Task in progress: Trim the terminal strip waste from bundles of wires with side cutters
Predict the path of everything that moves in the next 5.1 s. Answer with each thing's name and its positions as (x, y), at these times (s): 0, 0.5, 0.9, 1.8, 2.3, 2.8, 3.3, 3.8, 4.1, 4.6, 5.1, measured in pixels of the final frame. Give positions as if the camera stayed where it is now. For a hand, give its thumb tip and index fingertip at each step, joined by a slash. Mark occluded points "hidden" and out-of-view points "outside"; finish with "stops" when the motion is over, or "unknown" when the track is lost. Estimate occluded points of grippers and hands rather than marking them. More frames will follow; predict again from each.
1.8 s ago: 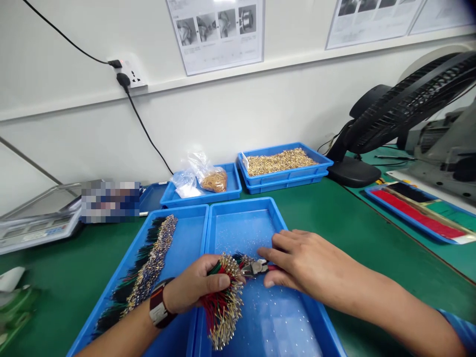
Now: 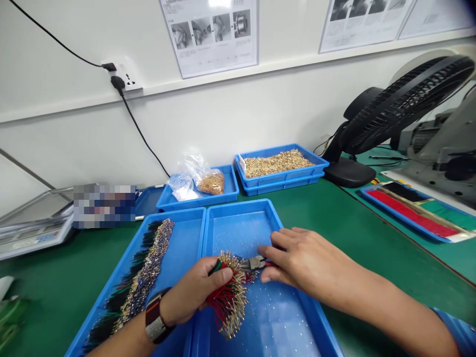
red and green wire bundle with metal terminals: (229, 295) (227, 307) (230, 296) (230, 295) (227, 301) (228, 299) (219, 324) (223, 317) (228, 304) (230, 304) (229, 300)
red-handled side cutters: (257, 263) (256, 272) (257, 271) (258, 270) (258, 268) (258, 275) (257, 287) (259, 284) (258, 272) (254, 270) (258, 270)
left hand: (236, 269)/(238, 281) (237, 280)/(241, 284) (237, 272)/(240, 281) (238, 273)/(242, 277) (236, 281)/(237, 286) (237, 277)/(240, 281) (230, 304)/(236, 306) (236, 294)/(232, 303) (238, 281)/(237, 290) (239, 280)/(241, 286) (238, 275)/(239, 287)
right hand: (259, 277)/(267, 260) (260, 287)/(269, 270) (260, 285)/(272, 273) (262, 283)/(276, 274) (261, 283)/(272, 268) (262, 289)/(276, 280) (262, 308)/(268, 283) (263, 302)/(277, 288) (261, 289)/(272, 274) (258, 284)/(265, 265) (260, 286)/(273, 272)

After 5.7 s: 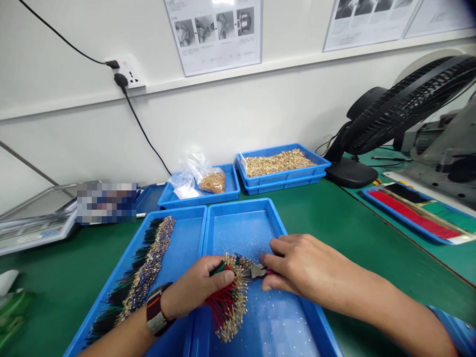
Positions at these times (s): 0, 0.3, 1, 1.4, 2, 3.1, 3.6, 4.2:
red and green wire bundle with metal terminals: (229, 298) (228, 295) (228, 304) (226, 301) (222, 318) (225, 314) (228, 306) (228, 305)
red-handled side cutters: (257, 272) (259, 273) (259, 274) (262, 275) (258, 287) (258, 281) (259, 278) (256, 271)
left hand: (238, 274)/(243, 280) (237, 272)/(241, 277) (237, 287)/(240, 289) (235, 282)/(238, 284) (234, 301)/(235, 304) (237, 300)/(236, 295) (239, 285)/(243, 285) (239, 285)/(241, 288)
right hand: (261, 284)/(274, 272) (261, 286)/(276, 276) (263, 287)/(275, 274) (265, 289)/(279, 280) (262, 307)/(271, 286) (262, 299)/(272, 282) (262, 293)/(276, 281) (259, 284)/(270, 271)

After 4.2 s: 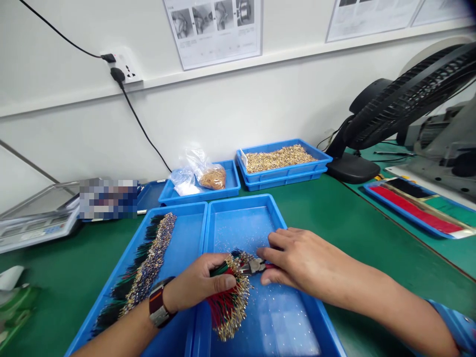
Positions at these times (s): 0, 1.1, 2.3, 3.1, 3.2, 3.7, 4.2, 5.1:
red and green wire bundle with metal terminals: (229, 298) (231, 297) (229, 294) (225, 305) (229, 303) (229, 298) (230, 303) (233, 288)
red-handled side cutters: (257, 266) (254, 263) (257, 262) (257, 266) (257, 268) (258, 261) (258, 266) (257, 253)
left hand: (240, 280)/(242, 282) (239, 268)/(243, 279) (236, 267)/(248, 270) (237, 274)/(243, 286) (239, 269)/(242, 283) (237, 268)/(249, 272) (238, 275)/(249, 278) (239, 262)/(244, 270)
right hand: (259, 278)/(270, 265) (257, 276)/(268, 263) (262, 277)/(273, 265) (261, 281)/(269, 266) (261, 281)/(272, 269) (263, 275)/(275, 264) (262, 281)/(273, 266) (259, 266)/(268, 254)

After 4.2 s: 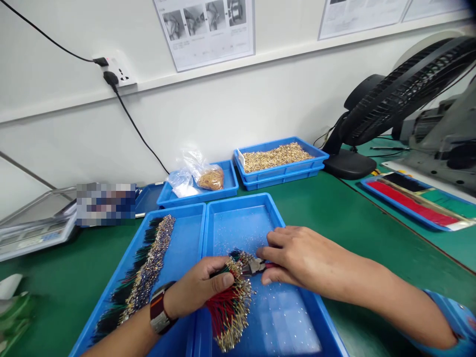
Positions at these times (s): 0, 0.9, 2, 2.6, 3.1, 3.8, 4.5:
red and green wire bundle with metal terminals: (229, 303) (232, 288) (228, 297) (229, 292) (229, 296) (229, 292) (224, 300)
red-handled side cutters: (257, 266) (256, 253) (258, 257) (257, 261) (256, 259) (254, 271) (256, 263)
left hand: (237, 275)/(248, 278) (237, 263)/(243, 270) (236, 266)/(244, 277) (236, 256)/(239, 273) (240, 264)/(237, 282) (240, 261)/(240, 277) (236, 266)/(239, 280)
right hand: (261, 280)/(271, 265) (257, 266)/(266, 253) (260, 270)/(269, 257) (261, 274)/(276, 266) (260, 273)/(271, 259) (260, 283)/(273, 272) (259, 276)/(271, 264)

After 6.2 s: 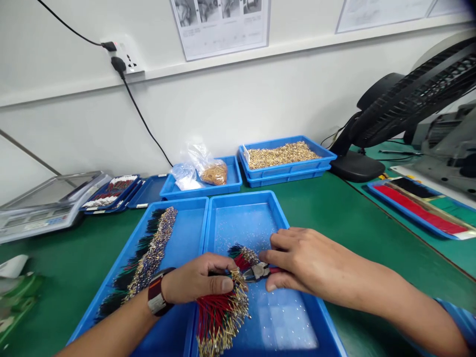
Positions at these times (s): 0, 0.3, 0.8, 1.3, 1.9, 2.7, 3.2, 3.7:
red and green wire bundle with metal terminals: (222, 308) (222, 309) (227, 297) (227, 297) (227, 302) (228, 304) (223, 314) (226, 308)
red-handled side cutters: (260, 271) (259, 272) (259, 259) (259, 265) (260, 264) (262, 270) (259, 271) (260, 277)
left hand: (237, 285)/(238, 293) (238, 284)/(238, 293) (241, 269)/(242, 279) (240, 266)/(238, 280) (240, 275)/(239, 286) (241, 277)/(252, 279) (242, 287)/(245, 302) (243, 277)/(250, 286)
right hand: (263, 289)/(274, 273) (262, 290)/(273, 273) (262, 273)/(275, 260) (262, 278)/(275, 268) (264, 278)/(276, 266) (267, 290)/(277, 275) (263, 287)/(275, 272) (265, 289)/(277, 278)

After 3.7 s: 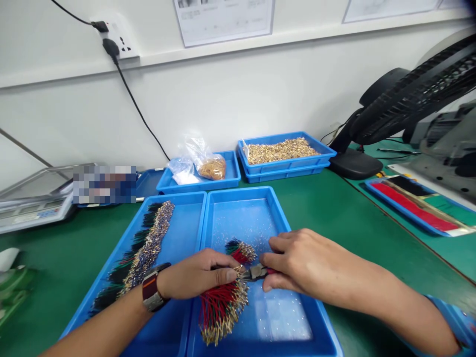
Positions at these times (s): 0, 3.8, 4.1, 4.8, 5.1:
red and green wire bundle with metal terminals: (223, 301) hidden (180, 267) (185, 259) (188, 254)
right hand: (263, 283)/(275, 273) (260, 273)/(269, 271) stops

